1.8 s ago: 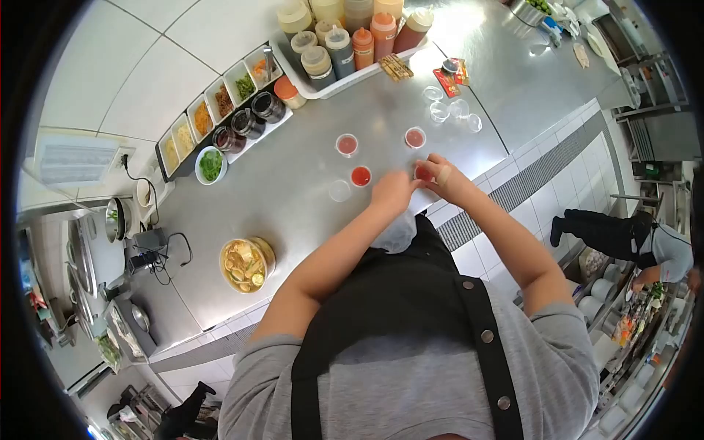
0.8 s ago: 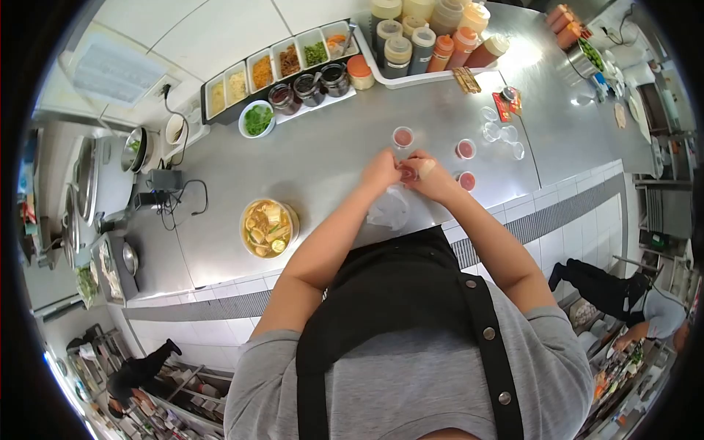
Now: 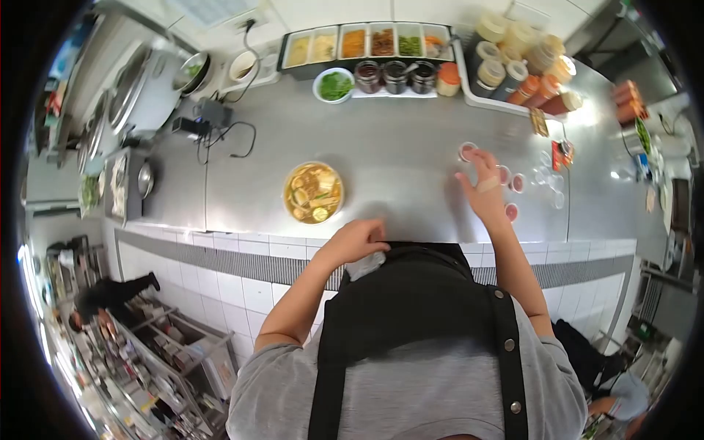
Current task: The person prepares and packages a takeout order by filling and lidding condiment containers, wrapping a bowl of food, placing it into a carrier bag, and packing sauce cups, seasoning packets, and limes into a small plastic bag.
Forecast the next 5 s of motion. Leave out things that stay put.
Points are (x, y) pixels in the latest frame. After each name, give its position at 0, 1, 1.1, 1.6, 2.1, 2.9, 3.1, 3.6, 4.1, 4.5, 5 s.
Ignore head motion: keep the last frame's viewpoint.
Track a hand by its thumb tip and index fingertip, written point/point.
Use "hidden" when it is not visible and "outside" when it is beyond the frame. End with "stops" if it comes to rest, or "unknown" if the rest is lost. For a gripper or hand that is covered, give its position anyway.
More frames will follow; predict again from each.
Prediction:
small cup of red sauce: (469, 182) (501, 177) stops
small clear garlic cup with hinged lid: hidden (539, 162) (523, 165) (273, 67) (290, 62) (296, 57) (300, 54) (309, 47) (307, 52) (297, 63) (400, 122)
small condiment spoon: hidden hidden hidden hidden hidden (338, 39) (334, 29) (319, 35) (314, 36) (319, 25) (333, 43)
crumpled clear plastic bag: (365, 264) (432, 169) (434, 150) (347, 120) (290, 106) (298, 101) (306, 93) (311, 87) (303, 94) (290, 105) (363, 156)
left hand: (387, 251)/(380, 236) (499, 183)/(514, 146) (501, 176)/(528, 141) (286, 78)/(266, 63) (299, 72)/(285, 59) (308, 68)/(292, 56) (313, 60)/(299, 53) (318, 54)/(304, 51) (314, 63)/(303, 51) (307, 75)/(296, 62) (389, 136)/(398, 114)
right hand: (462, 176)/(469, 152) (538, 177)/(540, 151) (515, 176)/(507, 147) (334, 45)/(332, 41) (339, 33)/(339, 35) (351, 33)/(352, 35) (349, 23)/(350, 25) (343, 36)/(333, 30) (342, 41)/(333, 35) (340, 22)/(340, 22) (382, 44)/(370, 33)

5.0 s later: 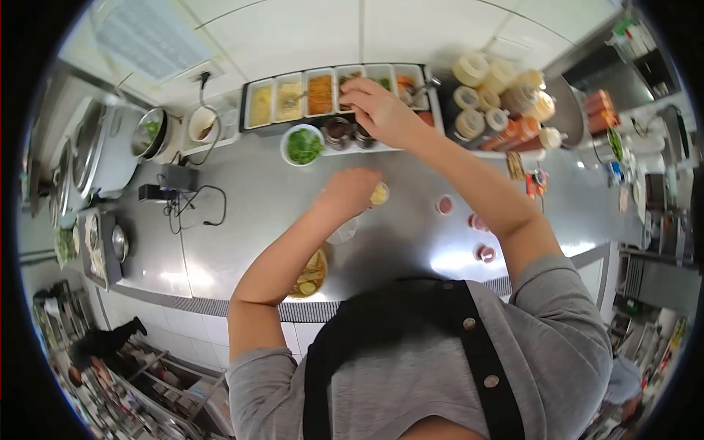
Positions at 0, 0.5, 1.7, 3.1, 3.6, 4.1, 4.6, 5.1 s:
small clear garlic cup with hinged lid: (378, 194) (409, 207) hidden (410, 211) stops
small clear garlic cup with hinged lid: hidden hidden hidden (234, 178) (270, 131) (265, 128) (275, 109) (276, 110)
small condiment spoon: (297, 98) (297, 98) hidden (293, 100) (292, 88) (302, 91) (294, 87) (279, 98)
crumpled clear plastic bag: (343, 230) (353, 231) (373, 230) (255, 225) (274, 179) (273, 177) (285, 157) (289, 159)
left hand: (367, 207)/(375, 180) (389, 203)/(376, 193) (401, 210)/(390, 201) (250, 183)/(232, 165) (281, 142)/(270, 119) (278, 141)/(265, 122) (288, 117)/(260, 97) (289, 120)/(279, 106)
right hand: (357, 112)/(343, 101) (412, 220)/(414, 191) (407, 219)/(404, 199) (308, 94)/(311, 90) (306, 84)/(305, 82) (314, 90)/(321, 86) (308, 80)/(314, 76) (297, 97)/(299, 95)

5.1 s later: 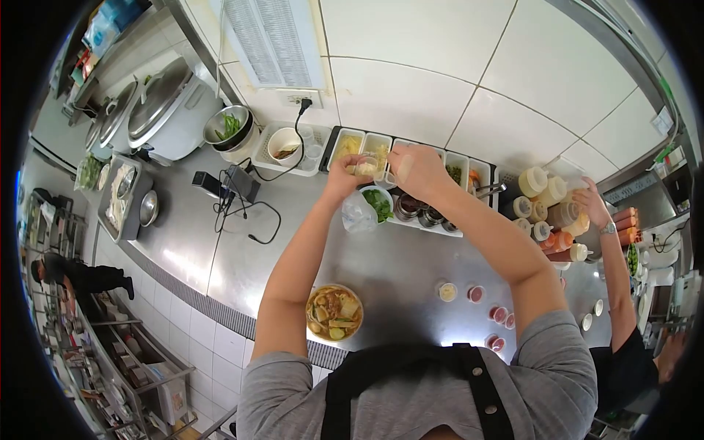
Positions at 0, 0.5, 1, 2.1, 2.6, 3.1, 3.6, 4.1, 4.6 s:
small clear garlic cup with hinged lid: (366, 166) (357, 180) (425, 274) (436, 325) (437, 327) (443, 307) (490, 318) stops
takeout bowl of soup: (334, 312) (334, 312) (334, 312) (334, 312) (334, 312) (334, 312) (334, 314) (374, 319) (446, 321)
crumpled clear plastic bag: (359, 213) (340, 226) (401, 331) (399, 356) (405, 359) (294, 385) (278, 342) (314, 345) (382, 337)
left hand: (371, 179)/(365, 161) (362, 190)/(357, 169) (426, 290)/(427, 262) (438, 331)/(440, 321) (440, 333)/(430, 329) (321, 358)/(318, 358) (299, 305)/(301, 301) (343, 316)/(345, 310) (417, 309)/(417, 308)
right hand: (396, 167)/(398, 166) (401, 151)/(402, 150) (447, 225)/(451, 218) (441, 335)/(444, 324) (444, 338)/(447, 327) (446, 318)/(440, 303) (401, 325)/(403, 310) (404, 321)/(401, 318) (475, 329)/(471, 329)

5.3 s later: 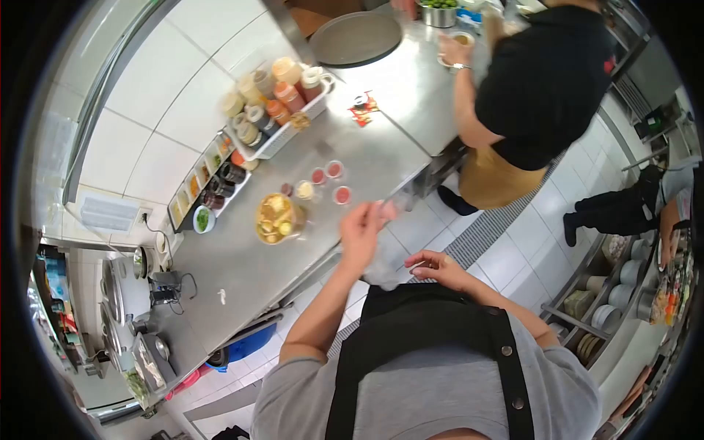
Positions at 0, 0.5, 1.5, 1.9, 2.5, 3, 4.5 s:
translucent plastic storage bin: hidden hidden (545, 55) (545, 55) (537, 59) (557, 60) (559, 65)
crumpled clear plastic bag: (382, 269) (576, 213) (584, 138) (572, 96) (537, 79) (556, 95) hidden
left hand: (377, 205)/(381, 212) (582, 203)/(582, 194) (587, 125)/(585, 121) (574, 80)/(570, 82) (530, 64)/(531, 71) (545, 78)/(547, 82) (554, 55)/(549, 50)
right hand: (415, 272)/(408, 258) (576, 217)/(578, 212) (587, 262)/(586, 266) (596, 143)/(596, 143) (579, 102)/(578, 101) (566, 61)/(565, 57) (550, 52)/(548, 51)

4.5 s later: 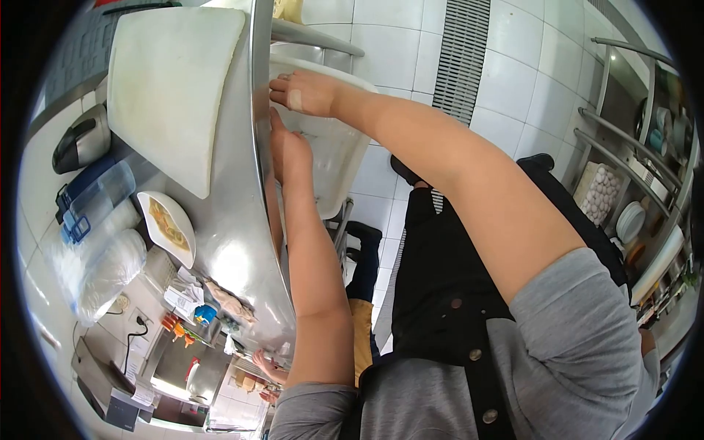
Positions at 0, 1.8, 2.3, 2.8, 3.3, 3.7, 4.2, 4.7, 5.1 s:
large clear round lid: hidden hidden (402, 382) (345, 402) (311, 397) (304, 389) stops
crumpled clear plastic bag: hidden hidden hidden (409, 399) (357, 397) (322, 393) stops
left hand: (293, 135)/(275, 111) (476, 326)/(472, 322) (420, 376)/(418, 376) (390, 392)/(389, 390) (329, 403)/(326, 403) (308, 392)/(304, 390) stops
right hand: (284, 101)/(277, 100) (367, 251)/(365, 242) (395, 381)/(394, 382) (337, 400)/(334, 402) (303, 399)/(302, 399) (294, 388)/(291, 387) (286, 407)/(286, 403) (291, 413)/(290, 409) (313, 402)/(303, 402)

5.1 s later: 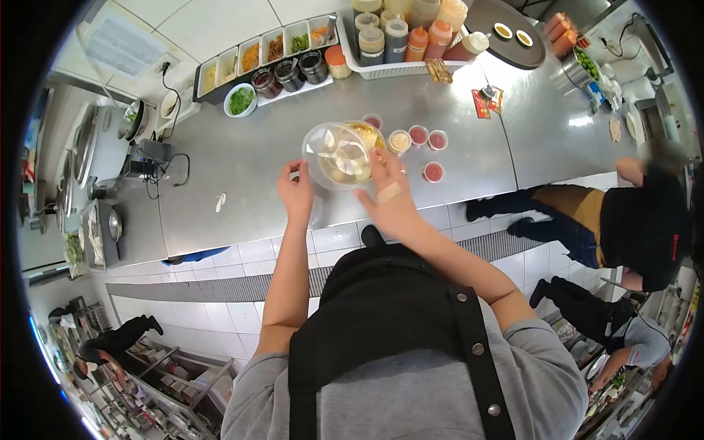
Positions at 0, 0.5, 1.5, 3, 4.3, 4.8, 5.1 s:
takeout bowl of soup: (354, 152) (354, 152) (354, 152) (361, 170) (560, 112) stops
large clear round lid: (336, 156) (310, 178) (344, 152) (370, 170) (564, 112) stops
crumpled clear plastic bag: (316, 210) hidden hidden (336, 226) (541, 142) (606, 160) (605, 145)
left hand: (303, 161)/(304, 162) (297, 166)/(299, 165) (317, 144)/(317, 144) (323, 157)/(331, 163) (542, 95)/(535, 100) (611, 137)/(609, 136) (610, 118)/(605, 115)
right hand: (360, 191)/(373, 149) (336, 237)/(330, 189) (341, 166)/(342, 113) (382, 179)/(388, 181) (598, 126)/(597, 126) (596, 98)/(602, 96) (602, 110)/(605, 112)

